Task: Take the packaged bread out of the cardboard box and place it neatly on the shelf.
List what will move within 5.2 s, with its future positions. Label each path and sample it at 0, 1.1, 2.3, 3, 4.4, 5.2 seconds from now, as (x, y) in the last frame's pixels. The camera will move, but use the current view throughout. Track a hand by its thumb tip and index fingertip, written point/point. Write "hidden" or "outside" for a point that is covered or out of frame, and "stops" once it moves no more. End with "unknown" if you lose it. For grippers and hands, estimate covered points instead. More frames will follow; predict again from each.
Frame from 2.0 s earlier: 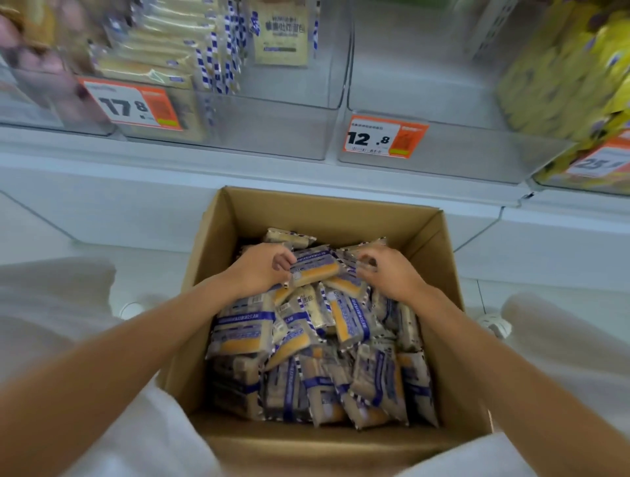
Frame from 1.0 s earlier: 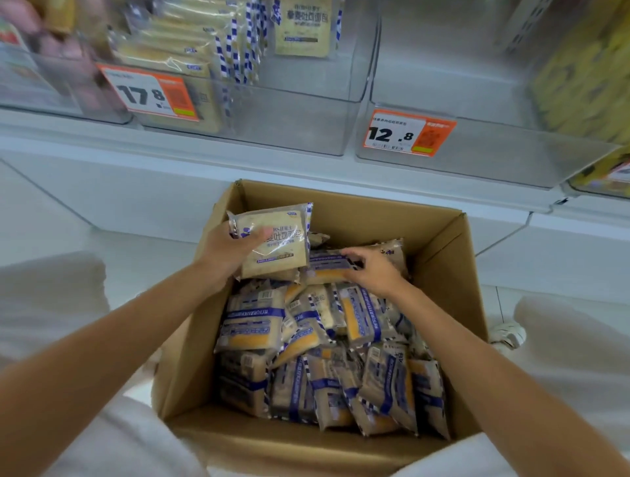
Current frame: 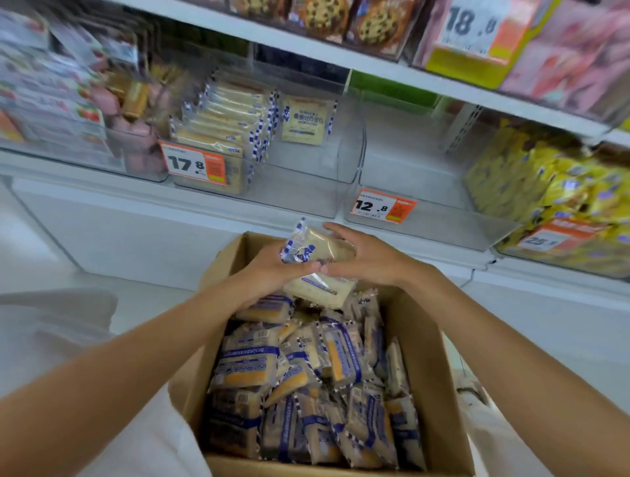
toast bread packet with blue trim: (307, 264) (296, 120) (305, 111) (305, 111) hidden hidden
toast bread packet with blue trim: (323, 269) (302, 132) stops
toast bread packet with blue trim: (343, 352) (343, 352) (343, 352) (326, 351) (268, 275) (299, 250)
toast bread packet with blue trim: hidden hidden hidden hidden (324, 326) (309, 260)
left hand: (321, 267)/(319, 259) (250, 124)/(247, 105) (260, 140)/(258, 138) (305, 314)/(303, 310) (277, 272)/(275, 267) (305, 258)/(286, 246)
right hand: (320, 267)/(321, 228) (291, 135)/(296, 98) (300, 155)/(297, 148) (329, 358)/(344, 339) (334, 324)/(334, 319) (320, 255)/(333, 238)

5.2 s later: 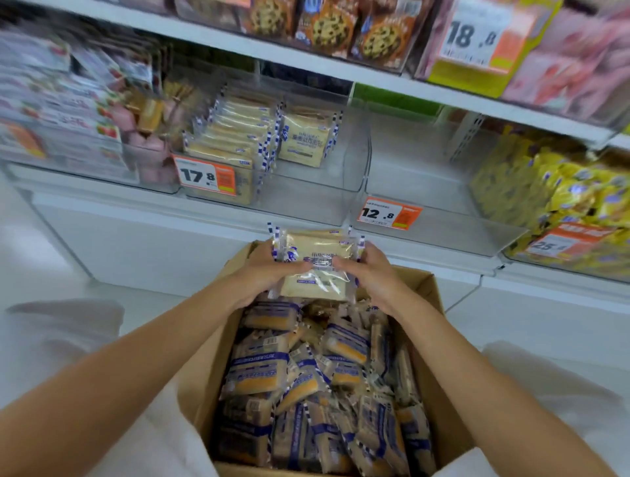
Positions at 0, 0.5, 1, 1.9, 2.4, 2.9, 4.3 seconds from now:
toast bread packet with blue trim: (307, 258) (297, 118) (305, 133) (300, 138) (308, 131) (308, 131) hidden
toast bread packet with blue trim: (317, 268) (303, 134) (306, 151) (299, 157) (305, 154) stops
toast bread packet with blue trim: (346, 340) (346, 340) (346, 340) (346, 340) (346, 340) (341, 341) (295, 299)
left hand: (314, 266)/(295, 254) (306, 158)/(290, 124) (259, 142)/(254, 130) (259, 141)/(253, 130) (271, 155)/(268, 151) (293, 289)/(300, 270) (308, 289)/(306, 287)
right hand: (328, 262)/(340, 245) (315, 160)/(324, 115) (299, 159)/(316, 129) (294, 159)/(308, 121) (314, 156)/(317, 148) (357, 336)/(352, 330) (360, 344)/(360, 329)

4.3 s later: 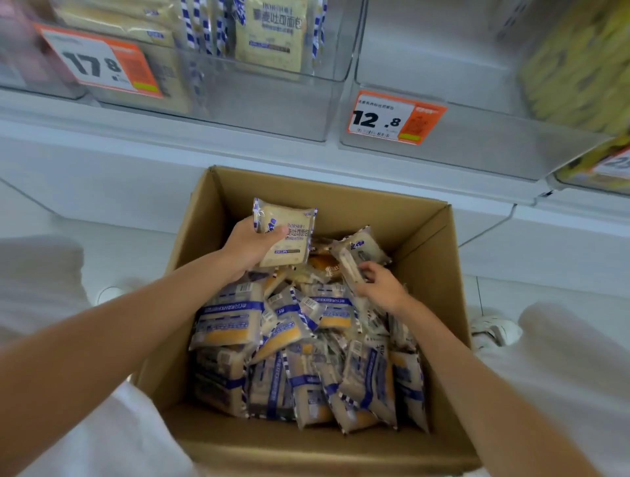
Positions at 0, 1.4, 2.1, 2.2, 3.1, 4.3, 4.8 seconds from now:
toast bread packet with blue trim: (283, 234) (239, 120) outside (285, 30) (272, 27) (271, 9) (271, 9)
toast bread packet with blue trim: (349, 268) (258, 127) (257, 7) (275, 49) (263, 48) stops
toast bread packet with blue trim: (362, 249) (362, 249) (362, 249) (362, 249) (362, 249) (324, 252) (265, 236)
left hand: (287, 227)/(285, 224) (221, 102)/(222, 105) (178, 5)/outside (183, 11)/outside (181, 11)/outside (305, 257)/(297, 223) (263, 225)/(259, 223)
right hand: (353, 287)/(355, 270) (239, 153)/(263, 49) (260, 25)/outside (265, 73)/outside (233, 34)/outside (337, 253)/(337, 255) (328, 330)/(331, 300)

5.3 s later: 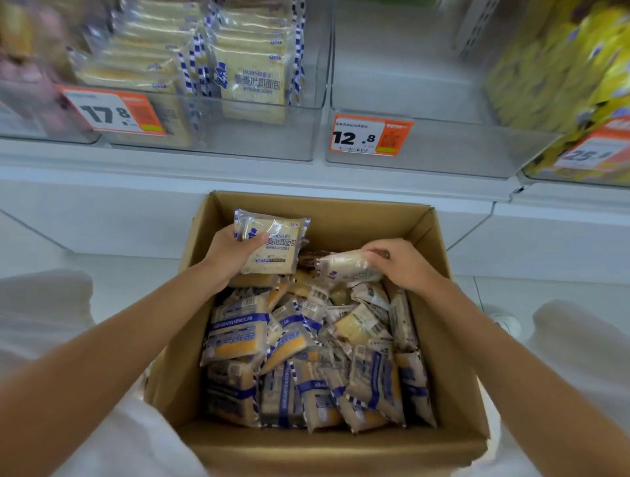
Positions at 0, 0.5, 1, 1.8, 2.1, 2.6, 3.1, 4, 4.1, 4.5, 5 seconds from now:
toast bread packet with blue trim: (269, 243) (259, 196) (238, 43) (249, 78) (248, 71) stops
toast bread packet with blue trim: (346, 266) (281, 210) (242, 69) (253, 110) (247, 106) stops
toast bread packet with blue trim: (237, 329) (237, 329) (237, 329) (237, 329) (237, 329) (237, 329) (241, 325) (297, 264) (307, 255) (296, 239) (264, 253)
left hand: (268, 234)/(266, 228) (262, 162)/(251, 166) (222, 67)/(205, 23) (214, 72)/(216, 48) (217, 75)/(219, 67) (276, 290)/(270, 263) (285, 277)/(273, 254) (280, 211)/(308, 240) (263, 202)/(299, 235) (275, 246)/(265, 228) (262, 255)/(254, 241)
right hand: (366, 255)/(358, 258) (277, 170)/(279, 159) (236, 75)/(253, 29) (247, 102)/(255, 44) (251, 82)/(257, 52) (331, 276)/(324, 268) (333, 281)/(326, 274) (301, 267)/(305, 240) (309, 256)/(311, 244) (322, 249)/(320, 241) (304, 333)/(307, 313)

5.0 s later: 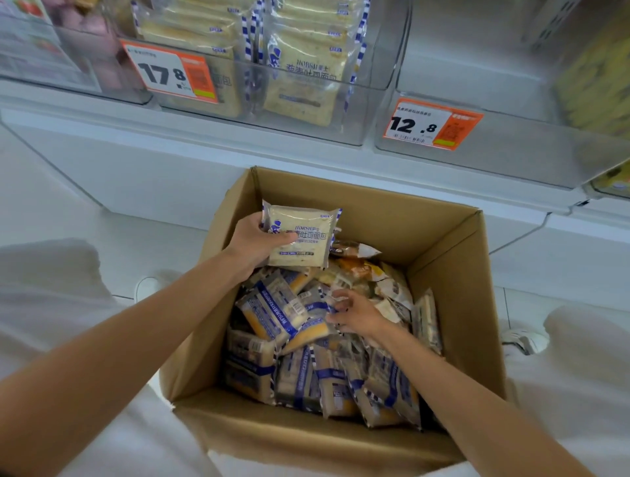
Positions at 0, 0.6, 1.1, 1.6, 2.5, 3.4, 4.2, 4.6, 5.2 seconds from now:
toast bread packet with blue trim: (298, 236) (317, 247) (313, 243) (288, 210) outside (301, 41) (290, 49) stops
toast bread packet with blue trim: (310, 323) (354, 244) (344, 231) (316, 218) (297, 21) (300, 84) (290, 90) stops
left hand: (296, 238)/(289, 223) (316, 227)/(325, 231) (319, 220)/(332, 223) (330, 172)/(332, 184) (295, 39)/outside (265, 41)/outside (266, 52)/(282, 18) (261, 42)/(280, 2) (261, 41)/(279, 9)
right hand: (326, 321)/(330, 302) (355, 253)/(350, 247) (346, 237)/(356, 223) (350, 193)/(309, 98) (305, 37)/(329, 0) (313, 23)/(372, 16) (279, 46)/(351, 13) outside (293, 44)/(337, 11)

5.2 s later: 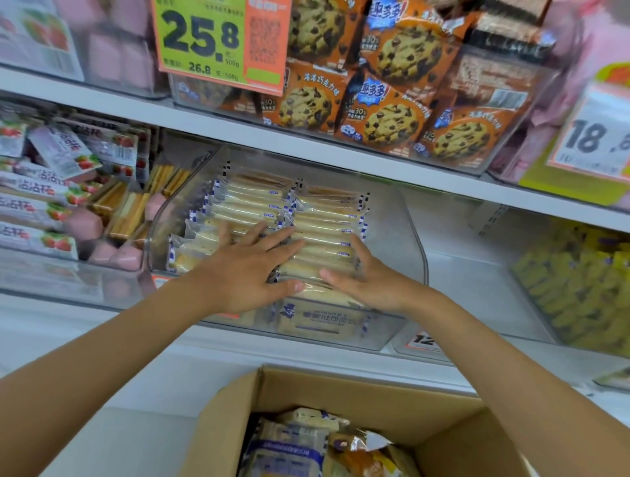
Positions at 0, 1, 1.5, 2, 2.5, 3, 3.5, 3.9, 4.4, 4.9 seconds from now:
toast bread packet with blue trim: outside outside outside outside outside outside outside outside outside (361, 466)
toast bread packet with blue trim: outside outside outside outside outside outside outside outside outside (389, 465)
left hand: (305, 285)/(305, 236) (301, 456)/(302, 445) outside outside outside/(386, 475) outside outside outside outside outside/(381, 450)
right hand: (322, 270)/(350, 232) (391, 469)/(381, 450) outside outside/(408, 456) outside/(393, 463) outside outside outside outside/(407, 451) (372, 418)/(349, 366)

